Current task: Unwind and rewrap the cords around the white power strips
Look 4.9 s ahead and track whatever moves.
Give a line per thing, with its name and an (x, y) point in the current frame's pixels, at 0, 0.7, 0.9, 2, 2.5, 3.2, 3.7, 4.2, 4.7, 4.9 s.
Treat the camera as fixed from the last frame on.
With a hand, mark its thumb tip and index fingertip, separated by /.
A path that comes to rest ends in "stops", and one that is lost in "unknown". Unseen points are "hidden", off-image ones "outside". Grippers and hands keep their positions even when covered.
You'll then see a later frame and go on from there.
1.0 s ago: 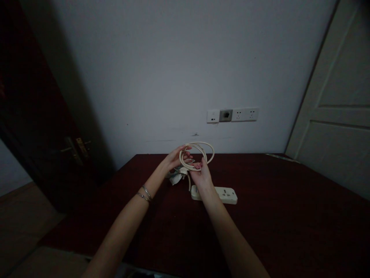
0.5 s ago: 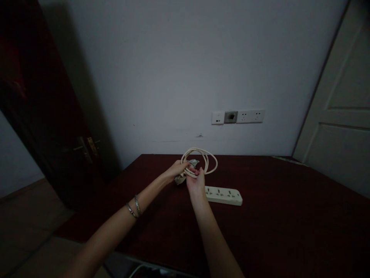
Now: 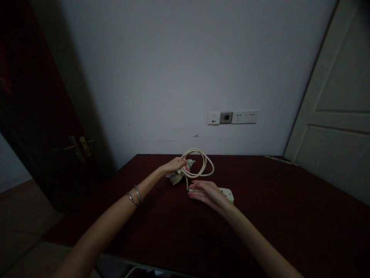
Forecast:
white power strip with cream cord: (212, 194) (202, 185) (193, 183) (193, 169) (211, 174) (206, 171) (207, 183) (192, 175) (201, 183) (203, 184)
left hand: (189, 162)/(189, 169) (201, 142)/(200, 148) (207, 131)/(205, 137) (198, 107)/(201, 115) (191, 133)/(200, 156) (192, 123)/(197, 126) (197, 131)/(201, 127) (196, 112)/(199, 115) (189, 128)/(194, 124) (188, 144)/(193, 140)
right hand: (194, 181)/(195, 183) (212, 155)/(215, 151) (220, 142)/(223, 144) (219, 98)/(216, 110) (223, 83)/(218, 97) (226, 95)/(220, 108) (216, 92)/(214, 107) (231, 126)/(216, 131) (202, 189)/(198, 186) (206, 188)/(202, 181)

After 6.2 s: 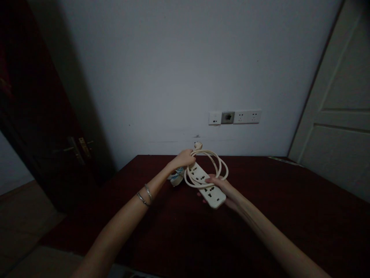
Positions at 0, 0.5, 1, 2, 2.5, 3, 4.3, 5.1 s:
white power strip with cream cord: (205, 184) (209, 187) (222, 185) (272, 179) (274, 181) stops
white power strip with blue sockets: (177, 176) (177, 176) (177, 176) (177, 176) (177, 176) (177, 176) (183, 171) (188, 165)
left hand: (195, 161)/(195, 160) (202, 160)/(198, 164) (210, 160)/(211, 165) (246, 176)/(248, 175) (242, 177)/(244, 176) (231, 176)/(234, 173) (187, 175)/(182, 169) (190, 169)/(188, 166)
right hand: (204, 181)/(202, 177) (211, 187)/(207, 179) (224, 183)/(221, 180) (275, 177)/(278, 181) unknown

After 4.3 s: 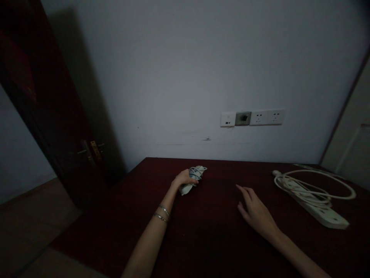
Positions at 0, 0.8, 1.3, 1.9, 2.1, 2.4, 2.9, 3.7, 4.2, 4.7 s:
white power strip with blue sockets: (193, 179) (199, 174) (218, 166) (223, 166) (226, 166) (228, 166) (228, 165) (226, 166) stops
left hand: (197, 183)/(192, 175) (201, 176)/(198, 173) (220, 170)/(215, 159) (207, 147)/(206, 149) (216, 156)/(215, 155) (223, 184)/(225, 164) (221, 188)/(221, 164) (217, 169)/(220, 151) (210, 162)/(214, 148) (204, 164)/(200, 154)
right hand: (240, 202)/(236, 186) (231, 199)/(228, 185) (219, 165)/(214, 162) (231, 159)/(218, 158) (231, 157)/(219, 155) (234, 157)/(222, 155) (230, 159)/(224, 160) (229, 164)/(222, 164) (224, 168)/(220, 162) (221, 171)/(222, 161)

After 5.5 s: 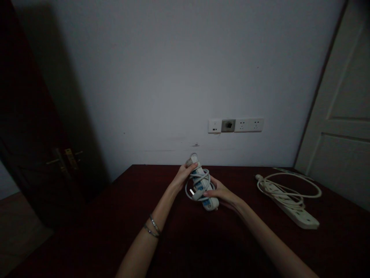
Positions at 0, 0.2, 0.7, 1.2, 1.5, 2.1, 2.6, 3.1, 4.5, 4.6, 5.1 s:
white power strip with blue sockets: (202, 185) (202, 184) (193, 175) (195, 173) (195, 175) (196, 186) (200, 185) (206, 182) (204, 182) (204, 182) (201, 182)
left hand: (198, 164)/(198, 166) (199, 164)/(197, 164) (188, 157)/(184, 157) (191, 159)/(187, 156) (186, 159)/(185, 155) (193, 165)/(197, 158) (194, 166)/(199, 158) (195, 163)/(194, 159) (202, 169)/(197, 158) (203, 170)/(198, 158) (197, 171)/(194, 158)
right hand: (203, 194)/(198, 177) (204, 194)/(198, 175) (203, 178)/(208, 180) (206, 182)/(208, 183) (213, 176)/(214, 176) (210, 177)/(208, 179) (208, 176)/(205, 171) (212, 171)/(208, 170) (215, 182)/(213, 177) (215, 183)/(210, 178) (211, 182)/(206, 173)

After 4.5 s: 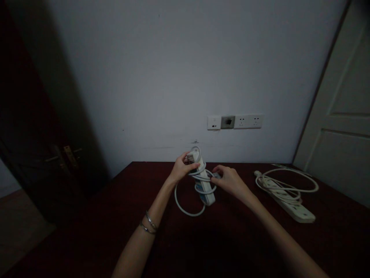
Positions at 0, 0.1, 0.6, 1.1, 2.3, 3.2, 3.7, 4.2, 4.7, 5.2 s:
white power strip with blue sockets: (202, 178) (202, 178) (199, 178) (201, 181) (199, 178) (205, 172) (203, 173) (201, 172) (199, 173) (195, 164)
left hand: (200, 165)/(195, 155) (201, 166)/(196, 154) (195, 167)/(192, 155) (195, 169)/(194, 159) (187, 167)/(188, 154) (190, 171)/(188, 156) (187, 171)/(185, 158) (185, 171)/(185, 158) (182, 168)/(184, 155) (181, 163)/(182, 153)
right hand: (213, 178)/(211, 173) (213, 179)/(208, 174) (209, 178)/(204, 169) (211, 181)/(201, 171) (211, 178)/(204, 163) (218, 165)/(222, 155) (217, 164)/(217, 153) (216, 165)/(217, 156) (210, 173)/(206, 165) (199, 181)/(206, 161)

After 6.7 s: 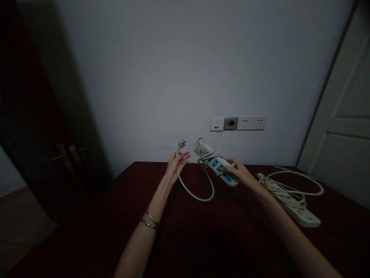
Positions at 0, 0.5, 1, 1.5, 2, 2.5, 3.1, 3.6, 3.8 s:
white power strip with blue sockets: (216, 163) (220, 162) (226, 163) (231, 191) (224, 156) (223, 153) (224, 153) (216, 159) (215, 161)
left hand: (185, 156)/(181, 155) (193, 161)/(189, 152) (174, 155)/(168, 150) (164, 152)/(160, 151) (178, 163)/(174, 156) (187, 157)/(192, 157) (190, 159)/(193, 160) (189, 165)/(193, 164) (186, 165)/(191, 164)
right hand: (222, 168)/(223, 162) (224, 168)/(228, 158) (238, 172)/(231, 154) (246, 195)/(232, 178) (236, 155)/(226, 158) (235, 152)/(224, 156) (233, 154)/(225, 157) (226, 159)/(217, 163) (225, 160)/(216, 164)

